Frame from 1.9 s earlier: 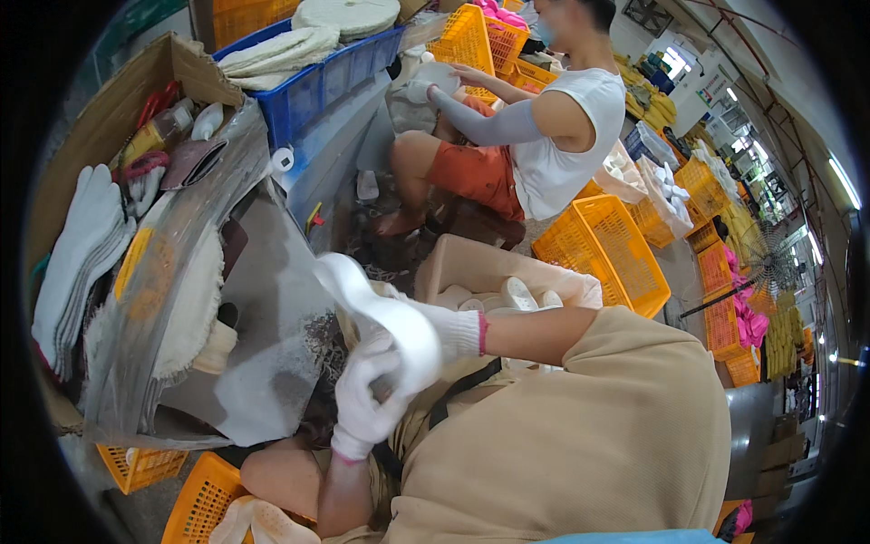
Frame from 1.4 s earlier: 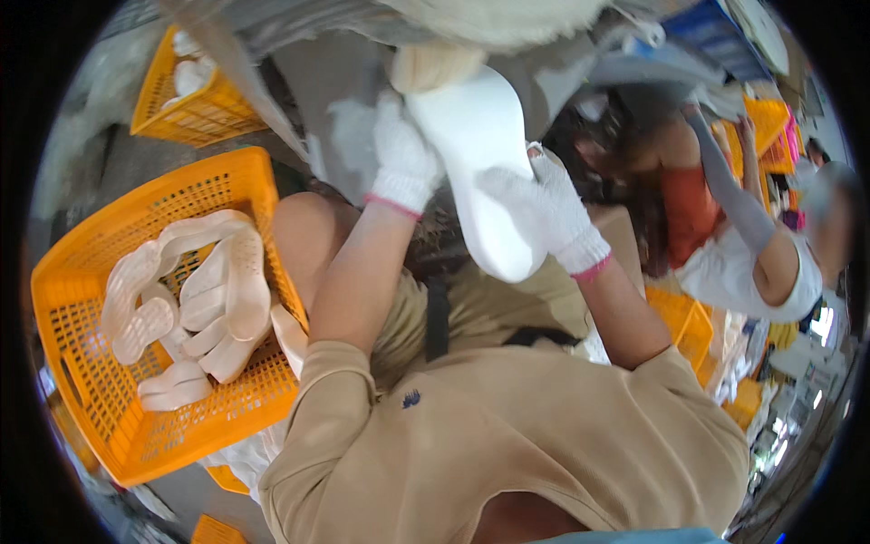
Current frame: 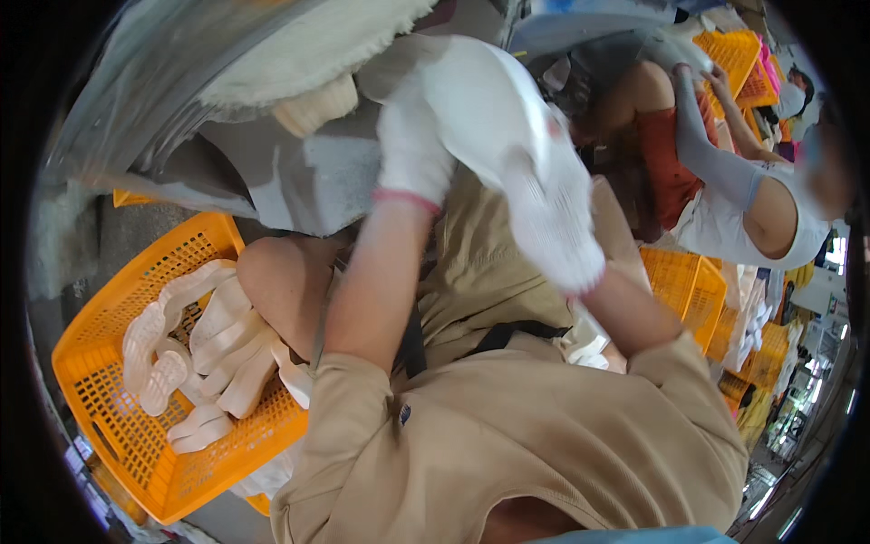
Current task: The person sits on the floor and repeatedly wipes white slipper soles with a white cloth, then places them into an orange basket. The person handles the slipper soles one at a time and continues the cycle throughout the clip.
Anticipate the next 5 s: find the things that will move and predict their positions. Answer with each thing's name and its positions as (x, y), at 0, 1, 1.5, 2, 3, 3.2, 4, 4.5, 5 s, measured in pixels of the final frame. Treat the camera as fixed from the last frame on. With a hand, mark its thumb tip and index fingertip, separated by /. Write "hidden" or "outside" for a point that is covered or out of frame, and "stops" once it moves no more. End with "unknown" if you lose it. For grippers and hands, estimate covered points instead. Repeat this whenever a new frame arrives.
white slipper sole: (476, 106) (458, 106) (408, 150) (401, 172) (406, 193) (395, 172) (356, 135) (412, 188) (442, 194)
left hand: (423, 79)/(437, 67) (436, 94)/(430, 86) (407, 141)/(390, 155) (320, 130)/(379, 110) (316, 120)/(372, 100) (325, 117)/(383, 96) (324, 123)/(367, 108) (327, 128)/(354, 112) (331, 130)/(366, 111)
right hand: (522, 160)/(523, 126) (462, 117)/(465, 84) (424, 53)/(442, 56) (411, 219)/(404, 205) (358, 236)/(371, 203) (381, 241)/(387, 199) (331, 176)/(366, 144) (373, 226)/(396, 201) (473, 243)/(469, 224)

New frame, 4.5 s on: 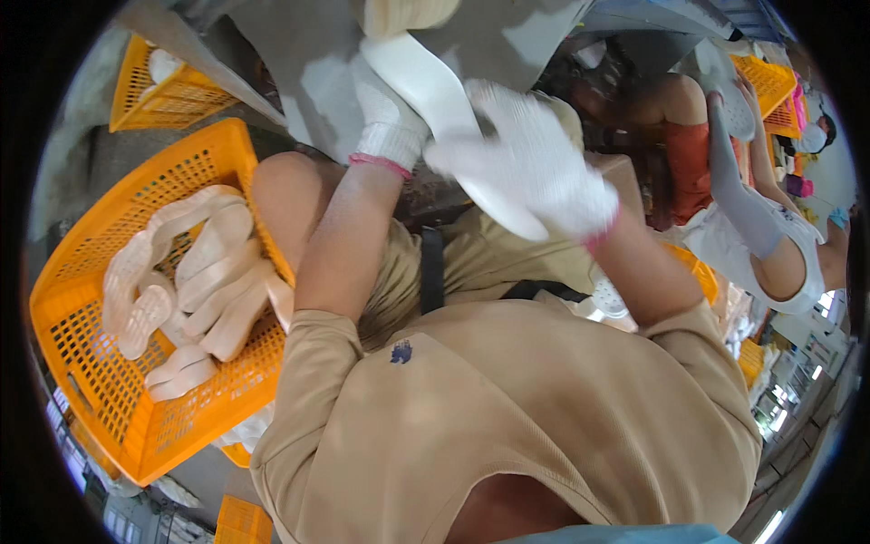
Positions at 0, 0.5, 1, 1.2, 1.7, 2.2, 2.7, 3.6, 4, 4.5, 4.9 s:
white slipper sole: (451, 129) (484, 139) (460, 108) (507, 156) (469, 132) hidden hidden hidden hidden hidden hidden
white slipper sole: (190, 211) (190, 211) (190, 211) (190, 211) (190, 211) (178, 217) (171, 298) (563, 86) (448, 29) (492, 75) (466, 28)
left hand: (374, 53)/(407, 41) (385, 51)/(425, 41) (360, 55)/(395, 45) (429, 61)/(417, 39) (465, 81)/(469, 60) (199, 201)/(198, 210) (189, 280)/(199, 264) (507, 37)/(508, 25) (377, 62)/(352, 68) (497, 68)/(480, 55) (425, 26)/(406, 28)
right hand: (429, 153)/(450, 133) (530, 190)/(520, 172) (481, 124)/(480, 103) (538, 185)/(536, 171) (497, 120)/(497, 79) (655, 225)/(656, 206) (443, 245)/(416, 167) (603, 154)/(613, 112) (526, 4)/(515, 13) (516, 48)/(519, 41) outside/(531, 8)

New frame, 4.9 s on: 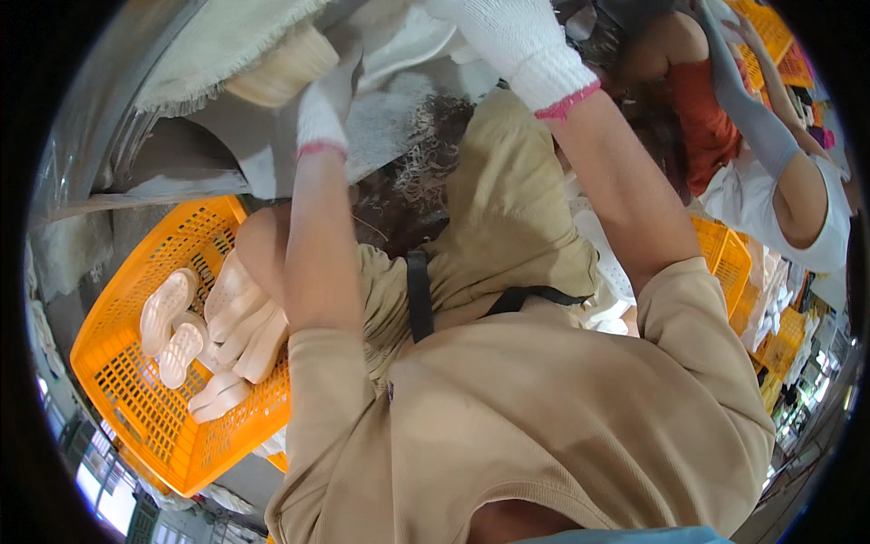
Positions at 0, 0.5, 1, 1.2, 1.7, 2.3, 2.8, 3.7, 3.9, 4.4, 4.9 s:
white slipper sole: (401, 41) (447, 48) (335, 97) (338, 104) (379, 153) (368, 123) (373, 123) (342, 106) (339, 93) (389, 165) (391, 170)
left hand: (363, 49)/(352, 52) (435, 37)/(434, 31) (311, 84)/(342, 59) (302, 87)/(334, 58) (300, 73)/(361, 49) (313, 69)/(364, 42) (322, 92)/(386, 64) (316, 83)/(359, 70) (306, 87)/(334, 67) (328, 91)/(356, 79) (305, 95)/(355, 79)
right hand: outside/(454, 0) (480, 126)/(474, 85) (360, 143)/(372, 127) (333, 136)/(359, 114) (349, 134)/(348, 116) (366, 161)/(376, 121) (379, 178)/(373, 142) (327, 144)/(361, 96) (310, 136)/(346, 88) (379, 218)/(373, 147) (377, 237)/(369, 157)

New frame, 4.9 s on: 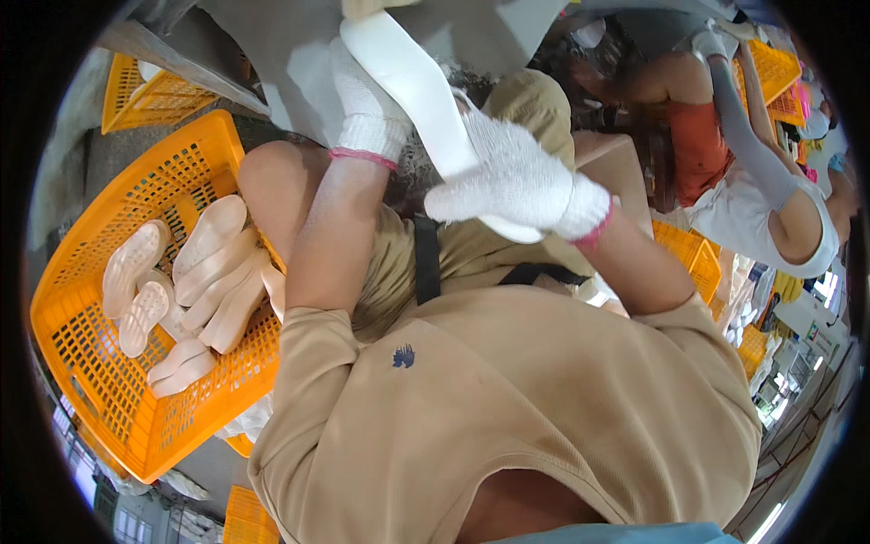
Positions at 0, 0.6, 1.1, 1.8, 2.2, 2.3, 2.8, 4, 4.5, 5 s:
white slipper sole: (432, 120) (468, 121) (444, 99) (458, 125) (421, 114) (418, 117) hidden hidden hidden hidden
white slipper sole: (216, 267) (216, 267) (216, 267) (216, 267) (216, 267) (216, 267) (209, 292) (458, 98) (484, 17) (407, 43)
left hand: (341, 38)/(392, 34) (366, 51)/(366, 34) (375, 32)/(409, 26) (439, 53)/(454, 51) (338, 56)/(334, 41) (345, 63)/(344, 48) (168, 261)/(170, 272) (352, 140)/(336, 120) outside (399, 60)/(362, 43)
right hand: (421, 177)/(416, 101) (515, 125)/(497, 128) (457, 141)/(468, 92) (506, 114)/(491, 75) (379, 86)/(379, 61) (405, 93)/(410, 60) (639, 206)/(644, 196) (560, 147)/(541, 127) (566, 66)/(569, 44) outside

